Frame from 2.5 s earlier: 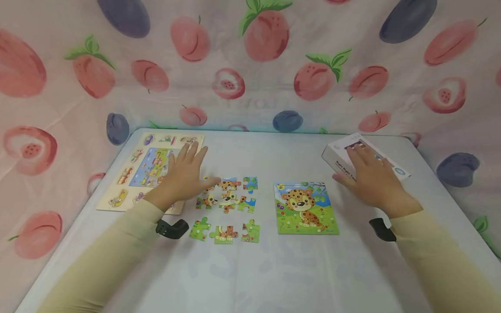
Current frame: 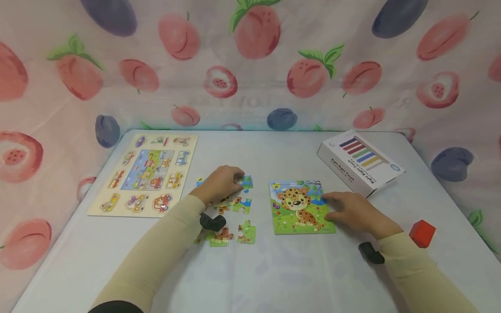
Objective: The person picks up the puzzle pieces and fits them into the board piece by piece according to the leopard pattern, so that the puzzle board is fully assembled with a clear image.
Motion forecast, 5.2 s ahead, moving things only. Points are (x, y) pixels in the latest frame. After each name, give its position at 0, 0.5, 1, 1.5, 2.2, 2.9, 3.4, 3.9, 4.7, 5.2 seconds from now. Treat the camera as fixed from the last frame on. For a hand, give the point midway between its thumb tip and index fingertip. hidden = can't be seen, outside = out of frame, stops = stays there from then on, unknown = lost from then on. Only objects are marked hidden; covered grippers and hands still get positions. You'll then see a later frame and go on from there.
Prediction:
blue tree corner puzzle piece: (247, 183) (255, 180) (273, 185) (285, 190) (302, 192) (309, 191) stops
left hand: (246, 180) (251, 177) (270, 181) (283, 189) (297, 191) (303, 190) (306, 191) (308, 193) (306, 191) (290, 184)

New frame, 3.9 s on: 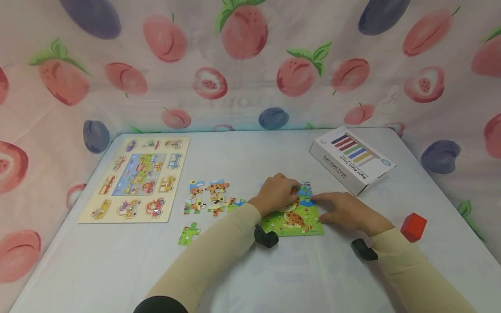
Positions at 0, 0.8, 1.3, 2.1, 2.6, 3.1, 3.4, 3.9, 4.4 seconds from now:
leopard forehead puzzle piece: (218, 186) (218, 186) (218, 186) (218, 186) (218, 186) (218, 186) (219, 184) (226, 180) (241, 183)
left hand: (301, 191) (299, 189) (283, 183) (231, 179) (217, 183) (216, 186) (217, 185) (223, 179) (238, 181)

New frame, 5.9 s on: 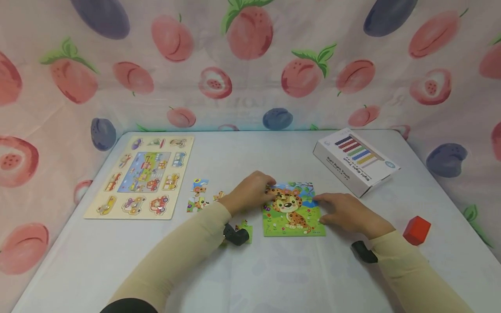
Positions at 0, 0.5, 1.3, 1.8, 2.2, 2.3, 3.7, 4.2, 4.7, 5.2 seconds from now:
leopard forehead puzzle piece: (280, 192) (288, 192) stops
left hand: (277, 190) (283, 191) (286, 190) (288, 191) (288, 192) (289, 192) (230, 181) (207, 182) (202, 184) (202, 184)

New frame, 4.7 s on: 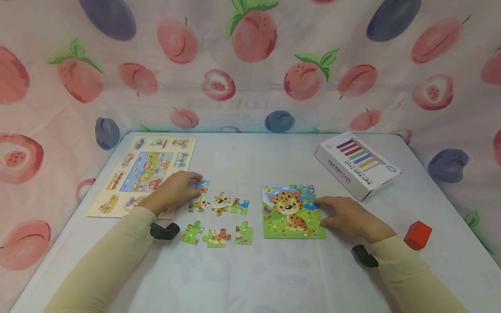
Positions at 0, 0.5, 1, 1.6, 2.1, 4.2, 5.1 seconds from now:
sky corner puzzle piece with leopard ear: (202, 186) (202, 185) (202, 184) (214, 182) (229, 183) (273, 192) (273, 193)
left hand: (204, 185) (204, 185) (204, 183) (217, 180) (233, 182) (277, 194) (279, 194)

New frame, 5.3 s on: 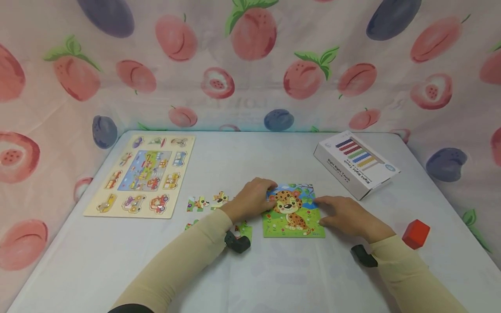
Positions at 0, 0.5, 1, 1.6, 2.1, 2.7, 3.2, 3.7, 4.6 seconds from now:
leopard cheek and flower puzzle piece: (197, 204) (197, 204) (197, 204) (197, 204) (197, 204) (197, 204) (198, 203) (201, 196) (260, 206)
left hand: (278, 193) (277, 193) (255, 185) (221, 189) (202, 198) (193, 202) (193, 203) (195, 197) (253, 204)

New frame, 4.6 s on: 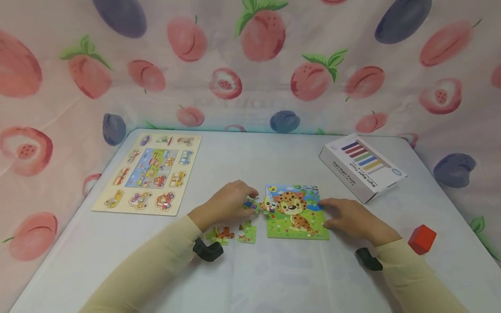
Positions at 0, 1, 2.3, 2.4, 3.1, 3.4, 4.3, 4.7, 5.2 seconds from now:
leopard cheek and flower puzzle piece: (265, 206) (275, 207) stops
left hand: (258, 204) (274, 206) (278, 207) (278, 206) (253, 197) (240, 196) (229, 200) stops

